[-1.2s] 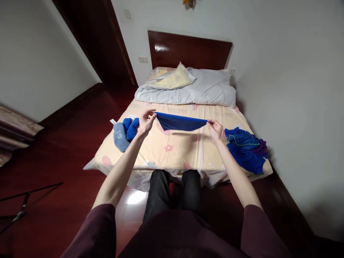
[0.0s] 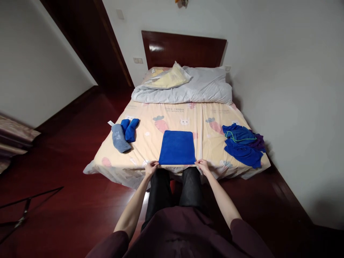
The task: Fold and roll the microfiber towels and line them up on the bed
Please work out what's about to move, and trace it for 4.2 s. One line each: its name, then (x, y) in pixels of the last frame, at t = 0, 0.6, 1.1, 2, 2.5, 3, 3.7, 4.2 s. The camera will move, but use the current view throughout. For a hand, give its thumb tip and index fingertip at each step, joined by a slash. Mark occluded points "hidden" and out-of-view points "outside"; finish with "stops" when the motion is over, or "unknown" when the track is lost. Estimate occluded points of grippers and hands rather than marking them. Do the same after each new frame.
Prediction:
plain blue microfiber towel: (177, 148) (178, 148) (178, 151) (178, 150) (178, 151) (178, 151) (176, 142) (176, 140)
left hand: (159, 163)/(158, 162) (161, 163)/(158, 162) (161, 168)/(159, 167) (165, 140)/(163, 141) (165, 135)/(167, 135) (165, 135)/(166, 134) (173, 134)/(172, 130) (174, 144)/(172, 138)
right hand: (194, 162)/(198, 163) (194, 163)/(198, 163) (195, 166)/(199, 167) (190, 141)/(193, 142) (189, 136)/(190, 135) (190, 135)/(190, 135) (181, 133)/(180, 129) (176, 145)/(176, 138)

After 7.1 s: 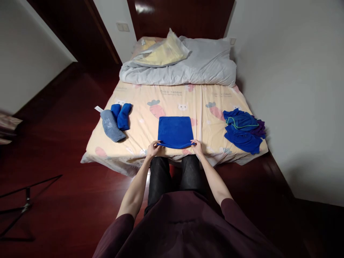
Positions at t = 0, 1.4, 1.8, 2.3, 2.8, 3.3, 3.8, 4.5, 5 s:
left hand: (161, 145)/(161, 144) (158, 144)/(158, 146) (157, 144)/(157, 146) (156, 144)/(157, 147) (156, 144)/(156, 147) (157, 145)/(156, 143) (161, 151)/(163, 143) (162, 147)/(164, 144) (158, 152)/(162, 149)
right hand: (192, 145)/(191, 144) (192, 140)/(193, 145) (192, 140)/(193, 145) (192, 142)/(192, 143) (192, 141)/(192, 144) (197, 140)/(196, 141) (187, 149)/(186, 142) (188, 144)/(186, 143) (192, 148)/(189, 145)

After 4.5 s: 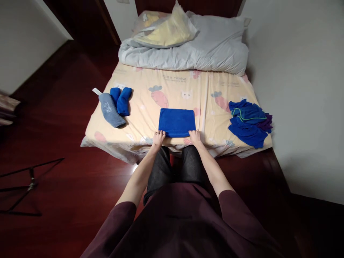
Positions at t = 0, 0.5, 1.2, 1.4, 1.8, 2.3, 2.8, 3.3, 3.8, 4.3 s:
left hand: (163, 135)/(166, 133) (159, 141)/(164, 138) (160, 136)/(160, 136) (159, 136)/(159, 138) stops
right hand: (191, 135)/(188, 134) (195, 139)/(191, 136) (194, 135)/(195, 136) (194, 136)/(196, 138) (194, 136)/(198, 139) (194, 136)/(196, 138) (195, 135)/(196, 138) (194, 135)/(197, 139) (194, 135)/(196, 138) (194, 136)/(194, 136)

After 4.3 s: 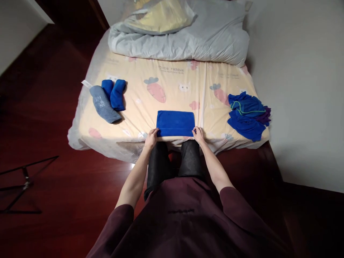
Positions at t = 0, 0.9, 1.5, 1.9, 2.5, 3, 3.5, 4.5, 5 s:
left hand: (157, 133)/(161, 129) (158, 136)/(159, 129) (157, 133)/(158, 128) (157, 131)/(158, 128) (156, 129)/(156, 129) (156, 128)/(155, 129) (156, 129)/(153, 128) (157, 130)/(157, 128) (160, 132)/(159, 127)

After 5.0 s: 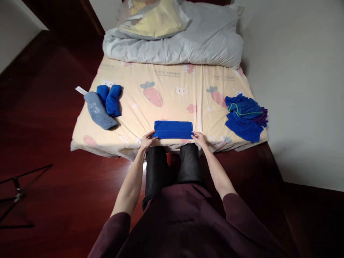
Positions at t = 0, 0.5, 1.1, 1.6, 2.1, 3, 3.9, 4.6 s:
plain blue microfiber towel: (173, 130) (173, 129) (173, 129) (172, 133) (172, 134) (172, 133) (174, 132) (147, 118)
left hand: (158, 137)/(156, 132) (156, 136)/(156, 133) (153, 133)/(153, 133) stops
right hand: (191, 136)/(191, 132) (193, 138)/(191, 131) (192, 133)/(193, 136) (191, 133)/(192, 136) (190, 132)/(193, 134) (189, 133)/(191, 135) (189, 134)/(193, 137) (149, 128)/(153, 122)

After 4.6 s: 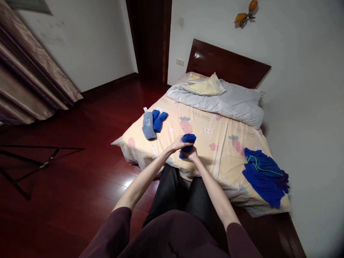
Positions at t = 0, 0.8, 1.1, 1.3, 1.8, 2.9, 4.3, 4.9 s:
plain blue microfiber towel: (188, 143) (165, 128) (166, 126) (164, 126) (165, 126) stops
blue towel with green trim: (264, 164) (264, 164) (264, 164) (264, 164) (264, 164) hidden (266, 163) (220, 173)
left hand: (190, 142)/(189, 137) (163, 138)/(161, 133) (161, 136)/(161, 132) (161, 136)/(161, 133) (161, 137)/(161, 131) (164, 151)/(164, 147) (185, 202)/(186, 205) (193, 184)/(199, 181)
right hand: (181, 150)/(185, 146) (160, 126)/(163, 122) (160, 121)/(164, 117) (160, 121)/(163, 116) (160, 121)/(164, 116) (166, 143)/(171, 135) (256, 172)/(253, 166) (198, 189)/(193, 183)

